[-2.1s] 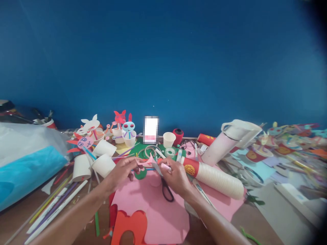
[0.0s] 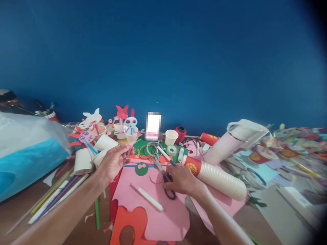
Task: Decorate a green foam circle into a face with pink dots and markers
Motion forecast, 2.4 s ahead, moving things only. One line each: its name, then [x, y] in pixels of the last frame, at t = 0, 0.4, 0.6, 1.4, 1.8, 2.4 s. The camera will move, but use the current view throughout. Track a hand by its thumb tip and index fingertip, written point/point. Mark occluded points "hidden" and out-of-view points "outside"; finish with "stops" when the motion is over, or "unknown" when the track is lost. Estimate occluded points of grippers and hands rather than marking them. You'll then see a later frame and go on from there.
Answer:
small pink foam scrap: [131, 144] [128, 148] [128, 143] [129, 142] [139, 154] [153, 176]
black-handled scissors: [164, 175] [164, 174] [170, 170] [161, 167] [159, 169] [156, 169]
left hand: [131, 147]/[130, 146] [131, 148]/[130, 149] [129, 145]/[127, 147] [128, 146]/[127, 145] [141, 157]/[139, 158] [146, 171]/[144, 175]
right hand: [168, 184]/[169, 175] [176, 181]/[173, 176] [183, 178]/[174, 170] [163, 174]/[153, 172] [157, 178]/[148, 178] [158, 176]/[150, 172]

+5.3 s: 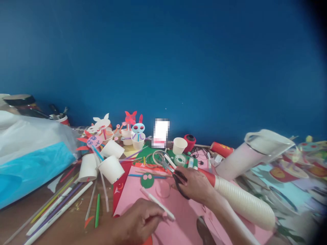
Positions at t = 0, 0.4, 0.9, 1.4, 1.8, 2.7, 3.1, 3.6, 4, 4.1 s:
green foam circle with pink dots: [147, 180] [147, 180] [149, 181] [148, 171] [147, 161] [141, 158] [138, 156] [132, 148] [131, 150] [132, 151]
black-handled scissors: [175, 174] [178, 176] [175, 175] [183, 181] stops
white pen with clear cap: [158, 203] [158, 203] [158, 203] [156, 200] [159, 187] [146, 189] [144, 189] [148, 184] [145, 195] [138, 196]
left hand: [161, 218]/[171, 225] [154, 197]/[151, 206] [146, 181]/[141, 179] unknown
right hand: [177, 181]/[177, 174] [187, 186]/[185, 178] [173, 187]/[174, 185] [156, 204]/[159, 199] [166, 192]/[165, 195] [146, 193]/[146, 203] [144, 194]/[141, 188] [152, 192]/[147, 188] [150, 189]/[154, 191] [156, 181]/[159, 185]

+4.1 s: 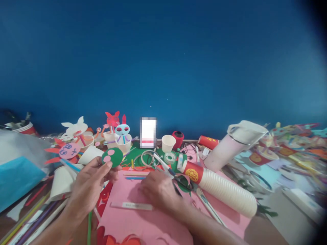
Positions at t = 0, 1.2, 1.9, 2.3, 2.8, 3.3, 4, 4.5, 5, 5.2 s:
green foam circle with pink dots: [112, 157] [111, 163] [116, 158] [52, 141] [125, 165] [131, 170] [138, 177] [136, 180] stops
white marker with blue end: [162, 163] [119, 193] [123, 192] [85, 179] [120, 191] [167, 170] [160, 174] [156, 176] [162, 171] [159, 177]
dark blue marker cap: [171, 171] hidden [136, 202] [135, 199] [138, 197] [142, 196] stops
left hand: [114, 162]/[109, 163] [115, 170]/[109, 176] [117, 163]/[110, 171] [53, 145]/[37, 153] [124, 168]/[123, 177] [134, 174]/[130, 172] [141, 181]/[137, 178] [142, 180]/[143, 174] [139, 179]/[140, 177] [138, 178]/[140, 173]
right hand: [145, 185]/[148, 188] [129, 206]/[128, 213] [129, 206]/[131, 212] [134, 201]/[134, 203] [127, 206]/[128, 203] [163, 170]/[163, 170] [148, 172]/[150, 167] [146, 175]/[147, 169] [158, 167]/[149, 164] [152, 174]/[147, 171]

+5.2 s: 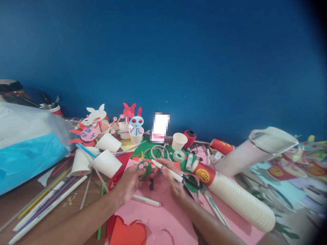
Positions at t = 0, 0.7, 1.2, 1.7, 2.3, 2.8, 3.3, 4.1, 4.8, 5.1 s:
white marker with blue end: [169, 171] [165, 180] stops
right hand: [164, 167]/[158, 163] [155, 175]/[156, 173] [154, 175]/[154, 173] [154, 175]/[154, 174] [154, 175]/[153, 173] [154, 174]/[154, 173] [154, 174]/[154, 173] [155, 173]/[156, 173] [155, 175]/[154, 172] [154, 176]/[154, 173]

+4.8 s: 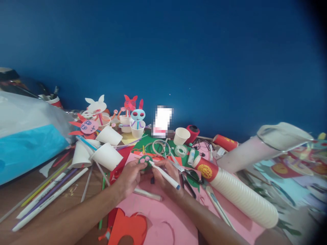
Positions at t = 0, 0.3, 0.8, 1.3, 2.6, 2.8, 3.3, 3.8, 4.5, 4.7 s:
white marker with blue end: [166, 175] [165, 176] [165, 176] [165, 175] [166, 175] [166, 175] [165, 177] [164, 177] [169, 168] [169, 167]
right hand: [156, 170]/[155, 166] [155, 170]/[155, 167] [155, 170]/[154, 167] [155, 170]/[155, 166] [156, 169]/[157, 166] [156, 170]/[156, 167] [155, 171]/[155, 167] [155, 170]/[154, 168] [162, 161]/[162, 153] [160, 161]/[161, 154]

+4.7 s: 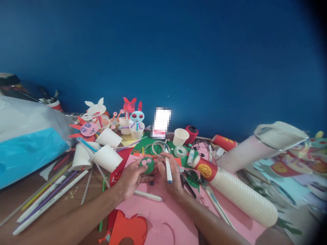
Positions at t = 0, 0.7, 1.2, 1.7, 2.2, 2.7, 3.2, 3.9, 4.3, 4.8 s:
white marker with blue end: [168, 168] [169, 167] [175, 169] [163, 180] [163, 179] [163, 179] [163, 179] [164, 177] [164, 176] [162, 179]
right hand: [160, 162]/[161, 155] [161, 163]/[162, 155] [169, 164]/[164, 153] [157, 175]/[155, 170] [156, 174]/[154, 171] [156, 174]/[154, 171] [157, 173]/[154, 169] [157, 172]/[156, 168] [158, 172]/[156, 168] [156, 174]/[154, 169]

